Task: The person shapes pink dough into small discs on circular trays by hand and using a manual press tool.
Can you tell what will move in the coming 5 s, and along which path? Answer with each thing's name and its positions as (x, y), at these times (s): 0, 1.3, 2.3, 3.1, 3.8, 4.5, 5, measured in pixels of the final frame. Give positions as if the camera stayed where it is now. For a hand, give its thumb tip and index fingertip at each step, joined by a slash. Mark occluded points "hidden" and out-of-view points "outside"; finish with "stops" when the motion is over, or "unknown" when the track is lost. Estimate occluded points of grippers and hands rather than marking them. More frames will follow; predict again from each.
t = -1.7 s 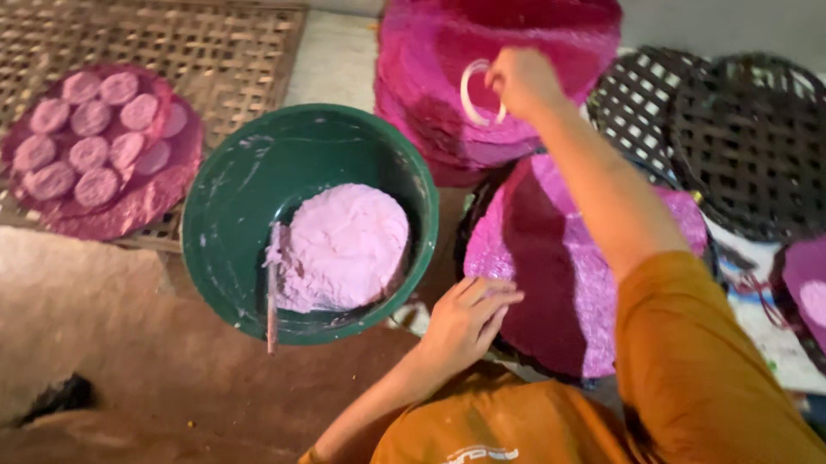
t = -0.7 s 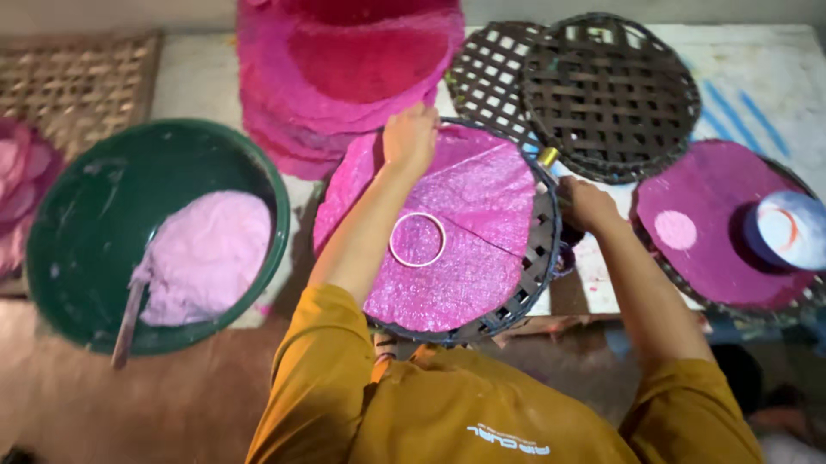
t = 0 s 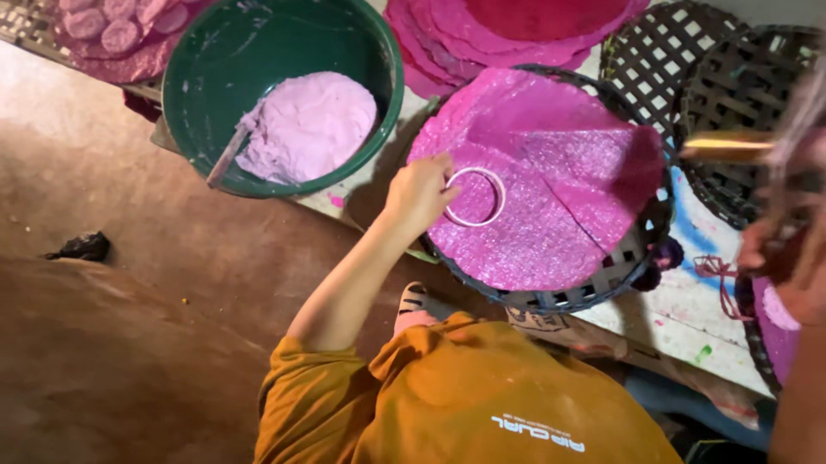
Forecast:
white ring mold: (474, 197) (456, 220) stops
wooden dough press with brass nozzle: (787, 161) (484, 169) (524, 149) (473, 372) (118, 90) (142, 102) (104, 96)
wooden-handled spatula: (230, 152) (230, 152) (230, 152) (230, 152) (230, 152) (255, 113) (274, 189)
left hand: (464, 189)/(452, 171) (374, 101)/(394, 118) (441, 165)/(441, 141) (453, 330)/(459, 324) (160, 110)/(166, 102) (162, 105)/(156, 100) (129, 93)/(108, 72)
right hand: (745, 239)/(714, 250) (522, 187)/(539, 203) (560, 181)/(573, 185) (553, 392)/(551, 373) (262, 101)/(262, 73) (274, 127)/(269, 112) (277, 203)/(265, 183)

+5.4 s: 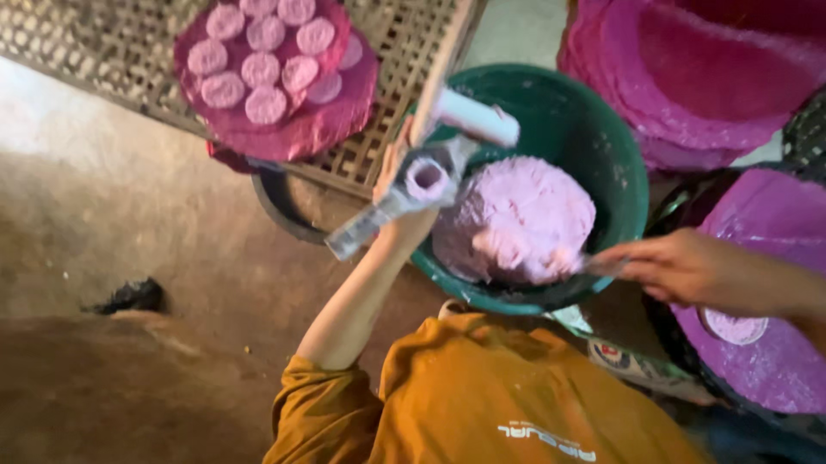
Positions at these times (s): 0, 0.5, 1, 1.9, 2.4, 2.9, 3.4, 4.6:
wooden dough press with brass nozzle: (426, 174) (492, 204) (457, 142) (458, 146) (463, 173) (449, 153) (424, 104) outside
wooden-handled spatula: (587, 266) (620, 218) (529, 206) (591, 143) (608, 192) (610, 186) (526, 220) (511, 215)
left hand: (447, 173)/(438, 151) (511, 224)/(509, 165) (468, 163)/(454, 107) (492, 153)/(489, 134) (489, 193)/(487, 153) (478, 165)/(466, 127) (442, 123)/(423, 87) (812, 330)/outside
right hand: (620, 281)/(592, 265) (566, 233)/(556, 210) (548, 229)/(538, 192) (582, 160)/(565, 140) (621, 216)/(599, 190) (606, 211)/(594, 186) (542, 241)/(533, 216) outside

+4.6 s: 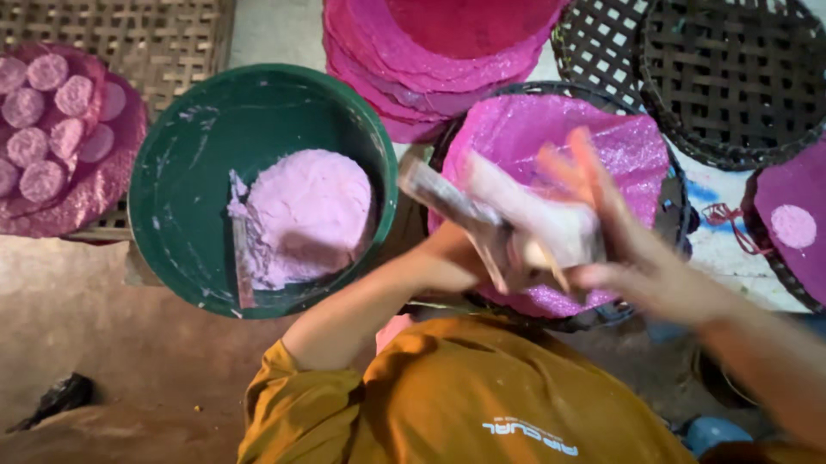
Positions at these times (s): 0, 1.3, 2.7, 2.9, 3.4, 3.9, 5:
white ring mold: (497, 242) (497, 242) (497, 242) (497, 242) (493, 189) (490, 202) (490, 202)
wooden dough press with brass nozzle: (529, 235) (555, 190) (709, 224) (709, 222) (708, 228) (545, 211) (502, 157)
left hand: (521, 272)/(533, 247) (430, 92)/(489, 106) (449, 155)/(448, 112) (440, 189)/(440, 146) (478, 219)/(481, 209) (409, 106)/(492, 86) (393, 78)/(412, 93)
right hand: (579, 265)/(588, 169) (624, 223)/(589, 251) (766, 299)/(664, 237) (767, 302)/(667, 235) (761, 309)/(662, 245) (615, 219)/(575, 255) (535, 179)/(545, 187)

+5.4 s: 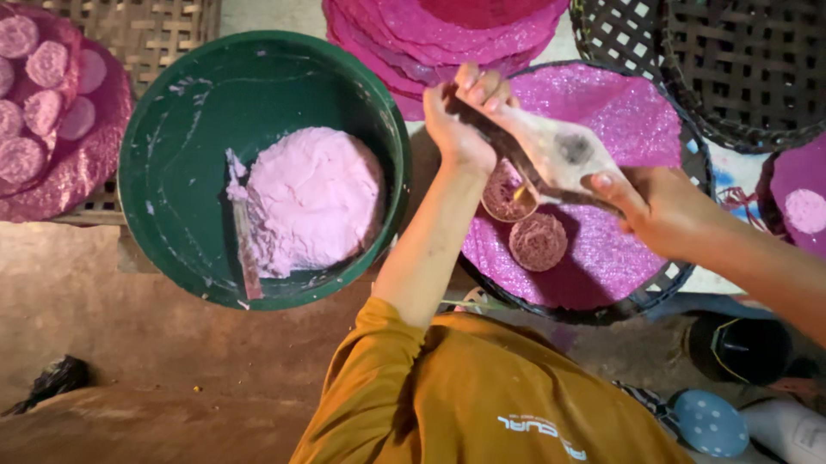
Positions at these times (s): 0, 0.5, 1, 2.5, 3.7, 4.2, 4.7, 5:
white ring mold: (508, 193) (508, 193) (514, 197) (509, 164) stops
wooden dough press with brass nozzle: (549, 155) (554, 143) (596, 150) (663, 201) (220, 307) (210, 278) (87, 246) (113, 250)
wooden-handled spatula: (244, 238) (244, 238) (244, 238) (244, 238) (244, 238) (244, 238) (244, 238) (265, 220)
left hand: (444, 77)/(460, 90) (440, 49)/(483, 63) (507, 160)/(511, 140) (564, 246)/(618, 149) (146, 333)/(211, 309) (211, 321)/(231, 298) (138, 264)/(117, 245) (157, 257)/(129, 234)
right hand: (583, 177)/(591, 199) (598, 176)/(595, 181) (641, 205)/(610, 205) (658, 299)/(661, 286) (334, 208)/(331, 220) (213, 247)/(135, 268) (213, 274)/(199, 260) (276, 250)/(259, 234)

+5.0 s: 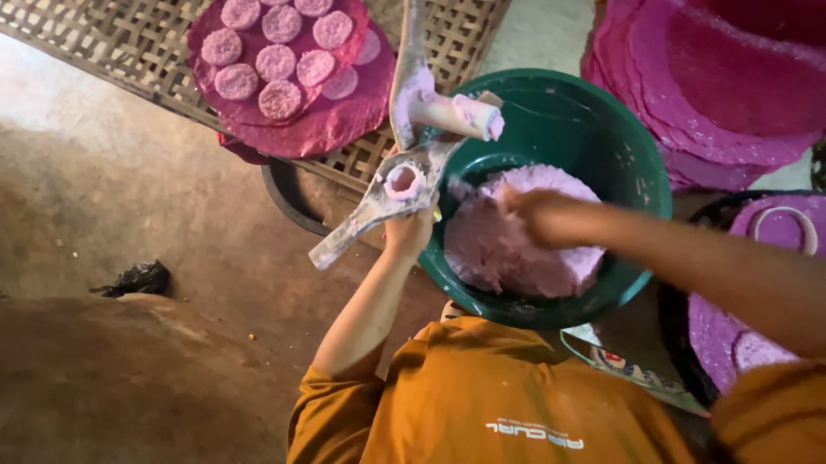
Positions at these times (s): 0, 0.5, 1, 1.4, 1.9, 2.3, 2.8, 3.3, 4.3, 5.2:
wooden dough press with brass nozzle: (405, 174) (403, 178) (406, 168) (499, 204) (463, 195) (472, 193) (469, 176) (501, 205) (510, 185) (488, 153)
wooden-handled spatula: (497, 197) (556, 195) (535, 279) (621, 221) (620, 223) (622, 229) (632, 216) (649, 225) (662, 215) (540, 208)
left hand: (436, 193)/(422, 166) (435, 197)/(419, 171) (434, 185)/(424, 163) (506, 221)/(495, 147) (507, 215)/(505, 174) (518, 203)/(513, 156) (500, 185)/(495, 128) (524, 209)/(524, 163) (531, 200)/(521, 133) (505, 155)/(486, 107)
right hand: (521, 225)/(503, 207) (584, 219)/(563, 200) (569, 296)/(528, 278) (640, 235)/(625, 225) (661, 248)/(629, 210) (648, 252)/(624, 221) (662, 238)/(645, 219) (615, 242)/(597, 222) (572, 214)/(572, 201) (549, 228)/(548, 205)

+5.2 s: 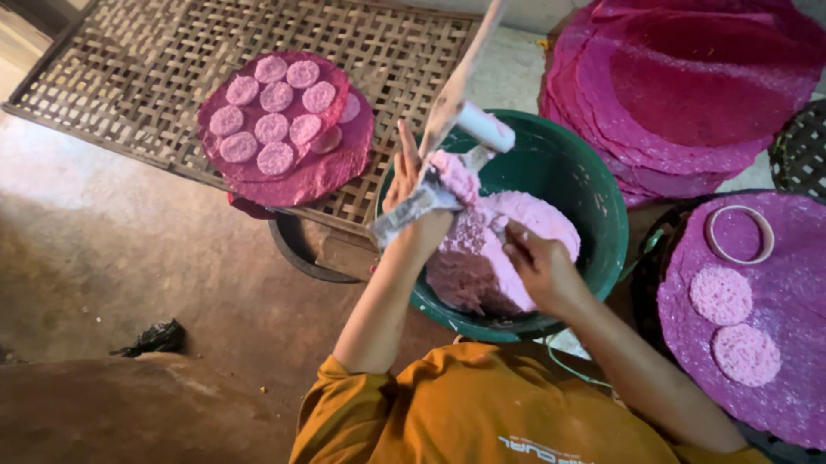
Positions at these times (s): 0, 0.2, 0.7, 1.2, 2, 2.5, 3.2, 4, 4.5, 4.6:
white ring mold: (740, 235) (740, 235) (740, 235) (740, 235) (740, 235) (740, 235) (703, 268) (688, 264) stops
wooden dough press with brass nozzle: (441, 180) (402, 155) (680, 286) (809, 383) outside outside outside outside (771, 223) (768, 230)
wooden-handled spatula: (503, 229) (506, 264) (448, 243) stops
round black woven tray: (755, 322) (755, 322) (755, 322) (755, 322) (695, 294) (706, 283) (747, 281) stops
round pink liner sheet: (761, 318) (761, 318) (761, 318) (761, 318) (689, 284) (703, 280) (738, 279) stops
left hand: (458, 181)/(433, 137) (419, 162)/(399, 136) (647, 320)/(671, 273) (774, 388)/(770, 356) (604, 217)/(590, 222) (601, 302)/(586, 288) (695, 304)/(723, 232) (761, 154)/(808, 132) (660, 126)/(689, 126) (658, 134)/(687, 133)
right hand: (511, 248)/(509, 226) (523, 279)/(514, 256) outside/(803, 188) outside outside outside outside outside outside/(795, 264) outside/(794, 278)

